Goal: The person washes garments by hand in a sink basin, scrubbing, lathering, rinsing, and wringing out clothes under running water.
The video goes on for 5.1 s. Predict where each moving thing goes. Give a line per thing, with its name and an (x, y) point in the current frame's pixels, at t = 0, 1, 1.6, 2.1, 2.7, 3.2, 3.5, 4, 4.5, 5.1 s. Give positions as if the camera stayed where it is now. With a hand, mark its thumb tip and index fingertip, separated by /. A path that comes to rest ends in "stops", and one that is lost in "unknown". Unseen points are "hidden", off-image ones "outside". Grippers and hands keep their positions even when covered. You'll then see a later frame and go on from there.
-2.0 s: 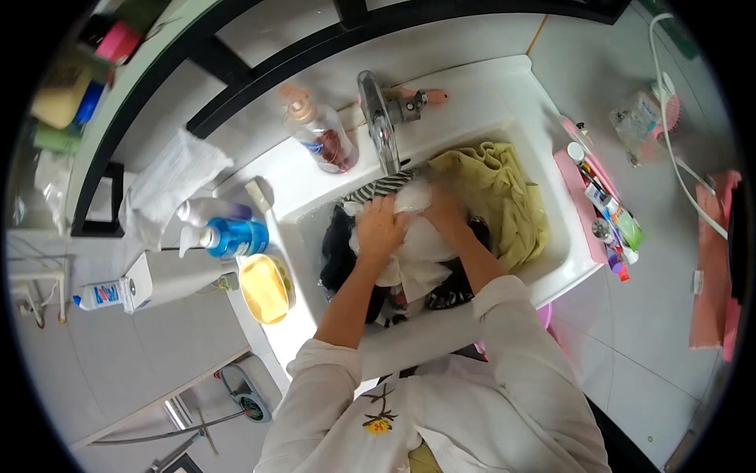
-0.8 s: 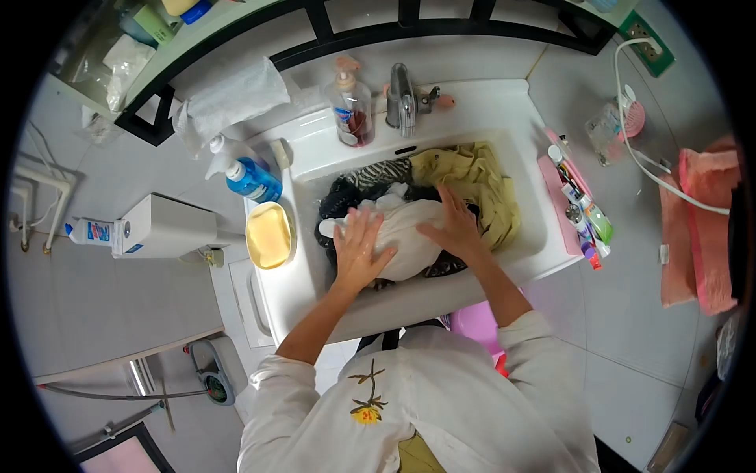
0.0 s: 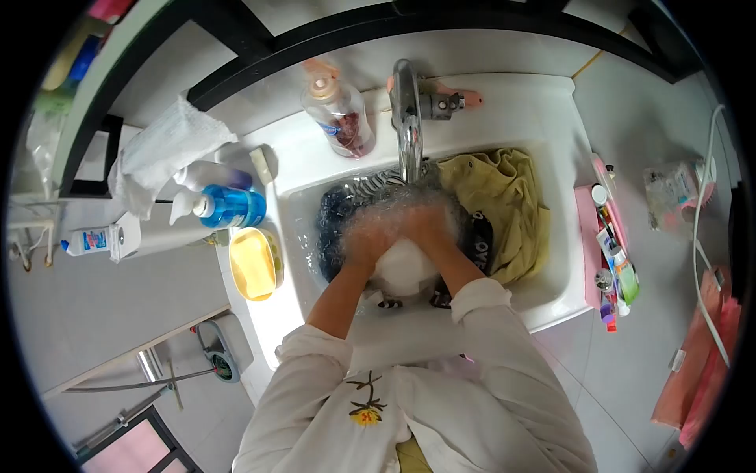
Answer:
white garment: (403, 258) (399, 256) (398, 268) (403, 252) (408, 263) (402, 254) (407, 262) (412, 262) (333, 326) (400, 271)
left hand: (395, 227)/(386, 217) (397, 269)/(392, 248) (394, 238)/(373, 217) (412, 267)/(407, 253) (400, 236)/(391, 221) (415, 277)/(410, 259) (415, 240)/(414, 226) (402, 285)/(399, 243) (362, 288)/(327, 239) (392, 273)/(393, 243)
right hand: (403, 223)/(412, 214) (398, 250)/(401, 237) (413, 254)/(417, 243) (415, 261)/(412, 241) (423, 239)/(421, 230) (417, 267)/(412, 247) (410, 234)/(415, 220) (434, 270)/(433, 246) (292, 408)/(217, 378) (410, 262)/(424, 219)

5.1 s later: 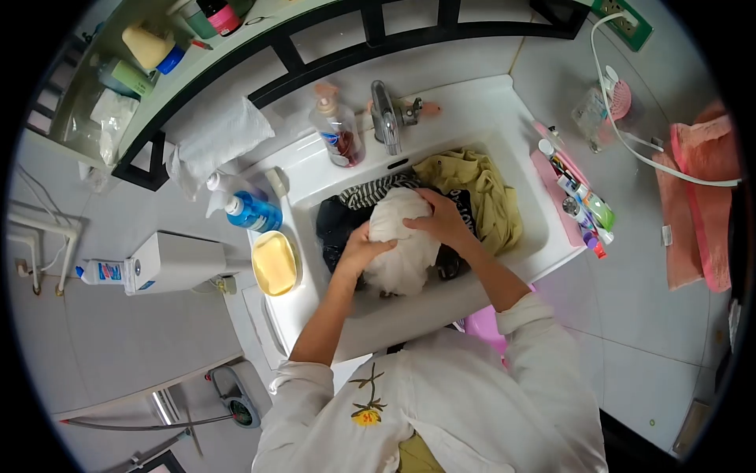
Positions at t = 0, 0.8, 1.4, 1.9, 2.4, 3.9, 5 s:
white garment: (400, 240) (389, 237) (404, 261) (397, 264) (392, 270) (424, 257) (413, 243)
left hand: (395, 244)/(391, 222) (382, 241)/(399, 229) (429, 235)/(419, 224) (411, 252)/(415, 235) (422, 251)/(404, 246) (367, 246)/(384, 234) (400, 264)/(410, 256)
right hand: (407, 225)/(411, 195) (400, 186)/(392, 159) (393, 219)/(395, 208) (391, 231)/(377, 217) (389, 237)/(393, 234) (485, 241)/(453, 226) (421, 226)/(407, 209)

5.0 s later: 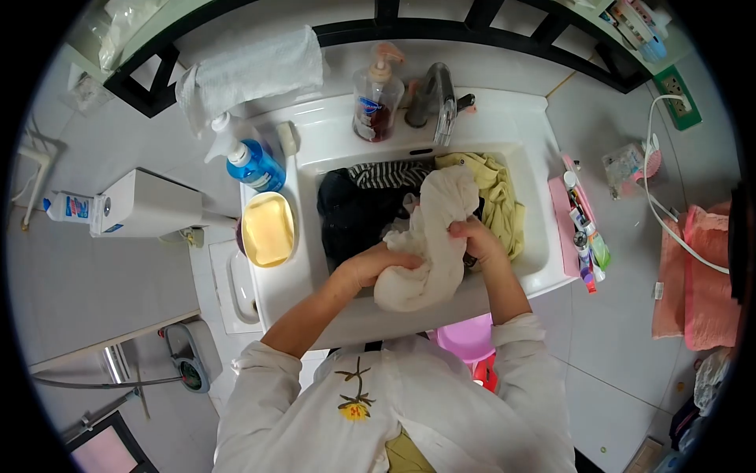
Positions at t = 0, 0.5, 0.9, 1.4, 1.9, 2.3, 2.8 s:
white garment: (432, 240) (425, 224) (421, 228) (426, 238) (421, 228) (397, 244) (388, 261)
left hand: (418, 259)/(424, 252) (341, 213)/(389, 226) (359, 223)/(392, 217) (395, 240)/(388, 219) (421, 295)/(430, 293) (424, 313)/(429, 304) (419, 315)/(423, 309)
right hand: (448, 226)/(430, 203) (437, 220)/(434, 193) (418, 236)/(429, 203) (466, 224)/(444, 209) (414, 215)/(395, 216) (384, 251)/(378, 233) (377, 267)/(373, 245)

